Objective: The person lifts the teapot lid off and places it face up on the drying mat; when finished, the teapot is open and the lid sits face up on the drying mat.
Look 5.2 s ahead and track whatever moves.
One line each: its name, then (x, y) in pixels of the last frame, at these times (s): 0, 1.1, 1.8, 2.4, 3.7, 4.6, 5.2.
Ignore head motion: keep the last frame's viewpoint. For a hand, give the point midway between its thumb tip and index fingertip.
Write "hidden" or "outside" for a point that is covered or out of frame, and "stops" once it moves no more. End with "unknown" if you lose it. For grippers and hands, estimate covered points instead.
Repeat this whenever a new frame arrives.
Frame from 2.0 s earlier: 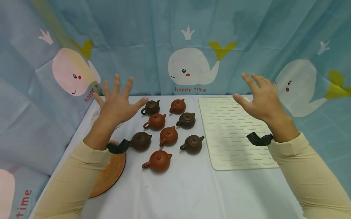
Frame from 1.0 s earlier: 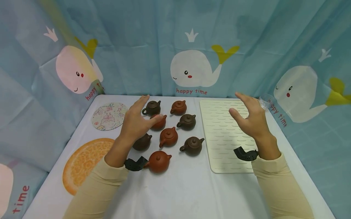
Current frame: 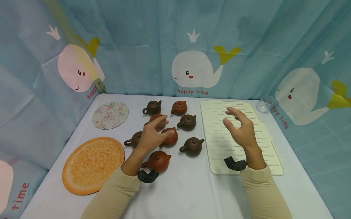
dark brown teapot lid: (194, 142) (194, 142) (194, 142) (192, 143) (193, 141) (200, 135) (205, 131)
left hand: (167, 124) (180, 142) (180, 146) (180, 149) stops
right hand: (224, 115) (205, 130) (196, 137) (190, 141) (193, 141) (199, 129) (205, 132)

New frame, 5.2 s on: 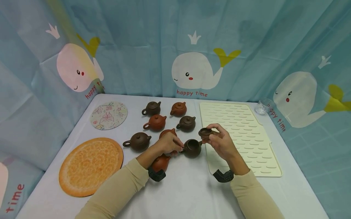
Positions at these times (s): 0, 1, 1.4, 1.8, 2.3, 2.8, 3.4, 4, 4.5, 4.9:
dark brown teapot lid: (206, 133) (238, 136) (254, 138) (262, 142) (265, 148) (266, 154) (263, 156) stops
right hand: (206, 133) (235, 137) (252, 138) (259, 142) (262, 148) (263, 153) (260, 156) (262, 157) (266, 153) (265, 149)

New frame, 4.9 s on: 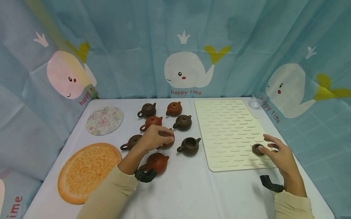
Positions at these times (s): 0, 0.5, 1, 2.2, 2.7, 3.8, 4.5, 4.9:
left hand: (169, 138) (156, 138) (146, 144) (140, 163) (141, 166) stops
right hand: (260, 142) (254, 139) (245, 139) (221, 142) (203, 143) (162, 156) (151, 162) (150, 161)

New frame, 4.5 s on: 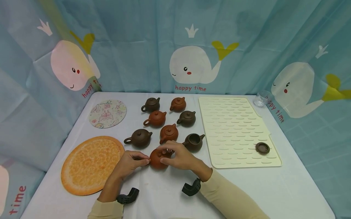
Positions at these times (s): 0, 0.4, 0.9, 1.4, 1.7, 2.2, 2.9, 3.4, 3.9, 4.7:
larger red clay teapot lid: (159, 155) (159, 155) (158, 155) (159, 155) (159, 154) (162, 150) (175, 142) (184, 140) (197, 138) (222, 136)
right hand: (155, 157) (154, 157) (154, 157) (155, 155) (156, 154) (163, 150) (175, 139) (185, 137) (194, 138) (219, 137)

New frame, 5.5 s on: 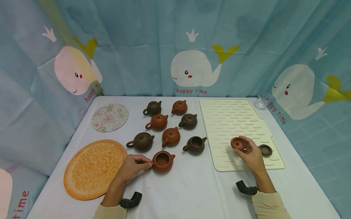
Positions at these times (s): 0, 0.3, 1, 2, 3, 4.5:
left hand: (148, 165) (148, 165) (148, 165) (144, 156) (154, 141) (162, 143)
right hand: (235, 144) (234, 146) (231, 150) (240, 143) (229, 125) (173, 126)

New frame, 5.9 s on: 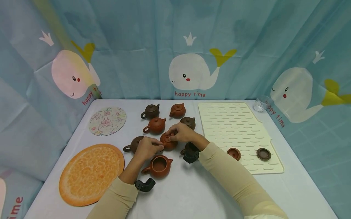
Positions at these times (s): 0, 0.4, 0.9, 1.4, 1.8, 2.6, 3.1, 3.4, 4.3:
smaller red clay teapot lid: (169, 137) (169, 137) (168, 135) (170, 132) (174, 129) (179, 125) (189, 123) (198, 124) (234, 123)
right hand: (164, 138) (163, 137) (165, 133) (169, 132) (171, 125) (175, 123) (184, 124) (193, 125) (231, 124)

